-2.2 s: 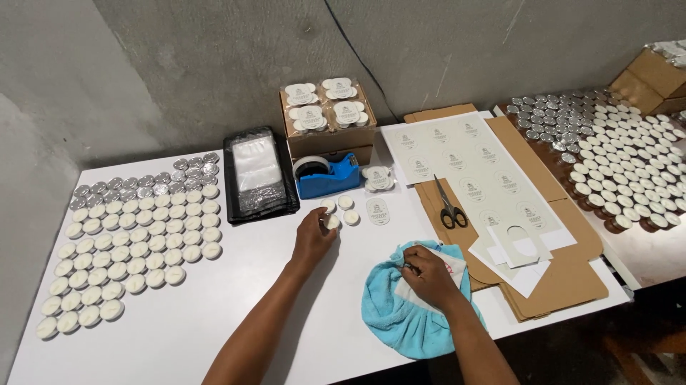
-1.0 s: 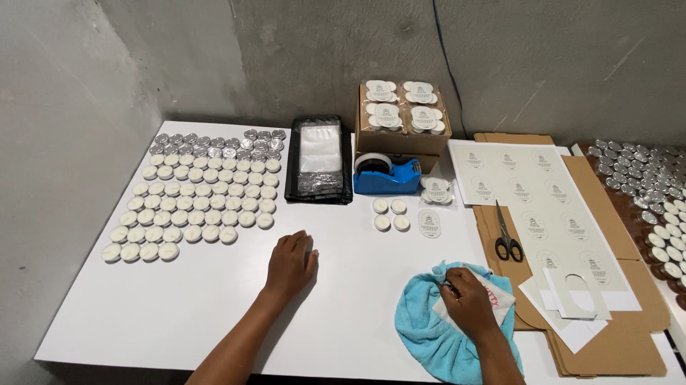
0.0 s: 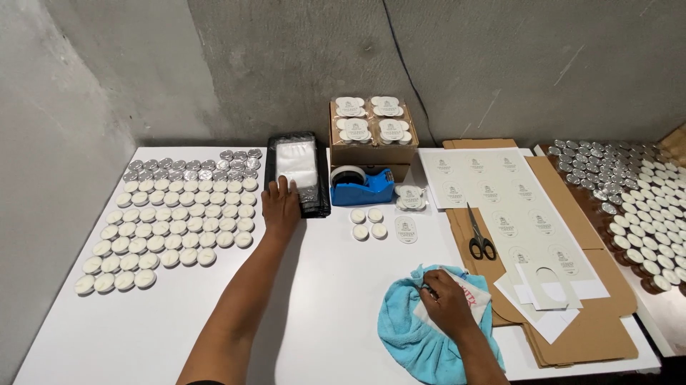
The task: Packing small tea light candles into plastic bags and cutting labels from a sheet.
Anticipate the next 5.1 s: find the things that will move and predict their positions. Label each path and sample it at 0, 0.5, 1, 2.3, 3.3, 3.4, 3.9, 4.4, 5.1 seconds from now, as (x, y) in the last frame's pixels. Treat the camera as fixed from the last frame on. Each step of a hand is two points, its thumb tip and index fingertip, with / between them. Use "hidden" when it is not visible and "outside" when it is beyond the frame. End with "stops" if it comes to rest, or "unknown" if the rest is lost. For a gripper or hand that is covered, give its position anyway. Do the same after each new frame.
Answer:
clear plastic bag: (297, 171) (297, 184) (306, 261) (333, 296) (325, 287) stops
white tea light candle: (378, 231) (378, 231) (378, 231) (378, 231) (362, 265) (359, 268) (349, 283) stops
white tea light candle: (360, 232) (360, 232) (360, 232) (360, 232) (360, 232) (360, 232) (360, 232) (359, 233) (348, 269)
left hand: (293, 197)/(292, 180) (299, 219)/(296, 221) (321, 283)/(319, 284) (329, 270)/(326, 271) (322, 259)/(322, 264) (322, 259)/(323, 264) stops
right hand: (424, 290)/(421, 286) (424, 290)/(421, 286) (405, 278)/(402, 259) (352, 263)/(350, 264) (365, 274)/(363, 256) (364, 278)/(361, 261) (363, 287)/(348, 267) (354, 240)/(364, 228) (357, 278)/(347, 257)

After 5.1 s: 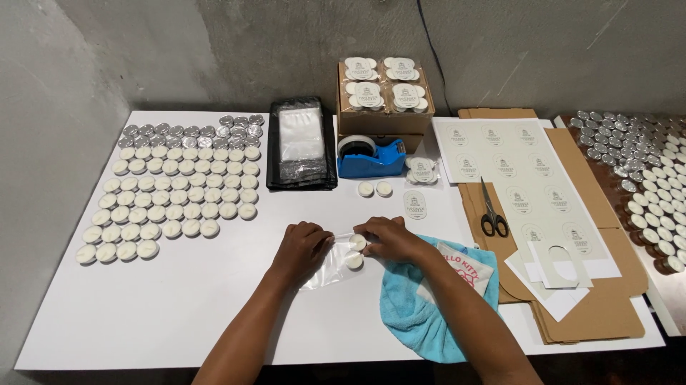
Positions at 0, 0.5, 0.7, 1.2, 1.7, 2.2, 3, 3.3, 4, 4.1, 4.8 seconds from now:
white tea light candle: (354, 260) (343, 263) (339, 265) (339, 265) (339, 265) (339, 265) (339, 265) (339, 265) (323, 267) (317, 269) (308, 270)
white tea light candle: (357, 243) (339, 246) (339, 248) (339, 248) (339, 248) (339, 248) (339, 248) (339, 248) (317, 251) (314, 252) (307, 253)
white tea light candle: (384, 188) (384, 188) (384, 188) (384, 192) (366, 253) (356, 264) (353, 265) (353, 265) (340, 262) (336, 266) (327, 270)
white tea light candle: (366, 189) (366, 189) (366, 189) (366, 189) (366, 189) (366, 189) (363, 242) (352, 248) (334, 246) (331, 250) (324, 252)
left hand: (331, 238)/(331, 237) (331, 237)/(330, 237) (331, 236)/(331, 238) (326, 235)/(327, 234) (328, 283)/(315, 239) (318, 282)/(312, 247) (318, 279)/(311, 246) stops
right hand: (366, 252)/(355, 231) (354, 264)/(351, 212) (374, 223)/(370, 203) (385, 204)/(391, 191) (371, 262)/(370, 245) (371, 263)/(359, 245) (368, 253)/(364, 235) (365, 264)/(357, 238) (352, 265)/(345, 212) (346, 265)/(340, 212) (366, 236)/(360, 216)

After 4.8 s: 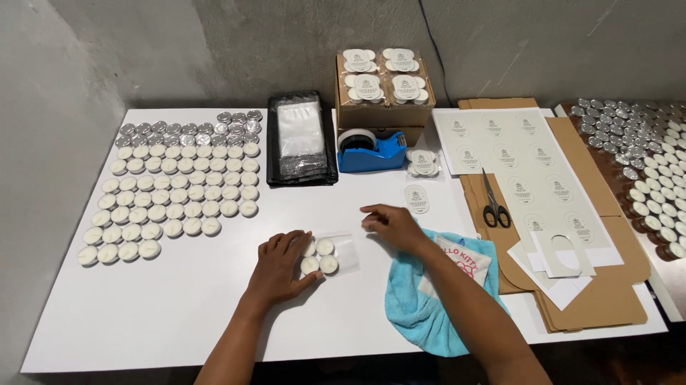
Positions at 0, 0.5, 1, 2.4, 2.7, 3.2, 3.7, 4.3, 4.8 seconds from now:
clear plastic bag: (328, 256) (328, 256) (329, 256) (331, 255) (333, 252) (340, 272) (339, 274) (342, 266) (343, 258)
oval printed paper label: (416, 199) (417, 196) (406, 198) (325, 254) (325, 252) (338, 268) (339, 269) (340, 261) (341, 256)
left hand: (321, 272)/(310, 237) (319, 272)/(308, 237) (316, 276)/(308, 237) (324, 278)/(310, 240) (328, 276)/(309, 237) (318, 248)/(313, 247) (325, 240)/(321, 243) (324, 230)/(327, 237) (321, 228)/(326, 234)
right hand: (367, 229)/(360, 210) (411, 201)/(429, 187) (410, 199)/(415, 180) (345, 251)/(345, 247) (357, 227)/(354, 238) (369, 237)/(365, 236) (363, 250)/(362, 243) (363, 242)/(361, 240) (359, 233)/(356, 237)

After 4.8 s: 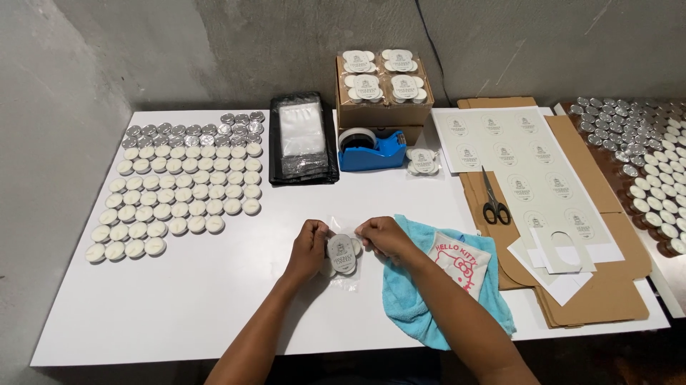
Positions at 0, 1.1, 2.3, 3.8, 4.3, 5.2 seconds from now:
clear plastic bag: (344, 255) (349, 235) (341, 234) (354, 235) (353, 232) (344, 254)
oval printed paper label: (342, 252) (348, 240) (341, 242) (353, 241) (352, 239) hidden
left hand: (322, 224)/(328, 231) (332, 234)/(336, 222) (326, 229)/(327, 219) (339, 221)/(337, 214) (334, 228)/(333, 219) (328, 273)/(327, 271)
right hand: (359, 230)/(357, 234) (358, 217)/(355, 215) (362, 251)/(351, 228) (372, 215)/(368, 211) (370, 218)/(367, 212) (369, 262)/(366, 259)

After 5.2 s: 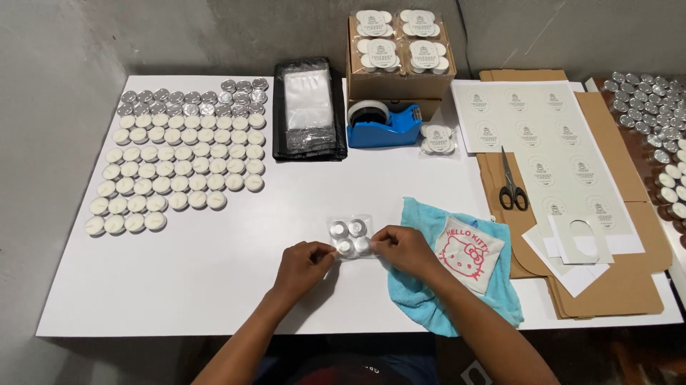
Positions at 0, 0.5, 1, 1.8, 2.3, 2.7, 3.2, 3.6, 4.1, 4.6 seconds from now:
left hand: (333, 255)/(332, 252) (338, 245)/(332, 242) (337, 237)/(338, 231) (336, 241)/(341, 239) stops
right hand: (376, 245)/(373, 243) (369, 237)/(368, 238) (369, 229)/(368, 229) (407, 168)/(400, 167) (408, 111)/(407, 112) (413, 114)/(414, 113) (431, 116)/(418, 117) (430, 124)/(420, 112) (422, 143)/(416, 138) (396, 173)/(395, 165)

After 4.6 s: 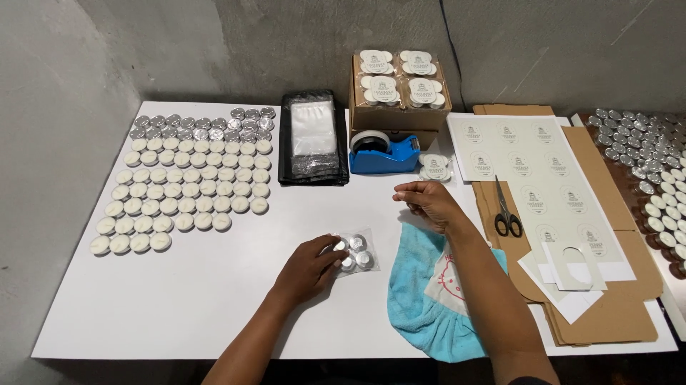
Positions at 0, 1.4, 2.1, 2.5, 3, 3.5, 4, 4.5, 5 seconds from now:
clear plastic bag: (355, 251) (355, 254) (350, 253) (350, 249) (347, 234) (350, 234) (371, 221) (438, 190) (438, 162)
oval printed paper label: hidden hidden hidden hidden (347, 236) (349, 235) (370, 219) (438, 188) (438, 160)
left hand: (339, 261)/(346, 256) (339, 263)/(346, 256) (343, 277)/(344, 255) (337, 254)/(339, 243) (328, 236)/(336, 225) (332, 231)/(333, 228) (321, 230)/(329, 226) (300, 248)/(305, 243) (302, 247)/(305, 243)
right hand: (398, 197)/(397, 190) (357, 243)/(353, 243) (363, 277)/(352, 248) (362, 255)/(351, 242) (368, 239)/(356, 221) (366, 239)/(360, 216) (385, 209)/(383, 203) (454, 181)/(457, 183) (451, 149)/(453, 153)

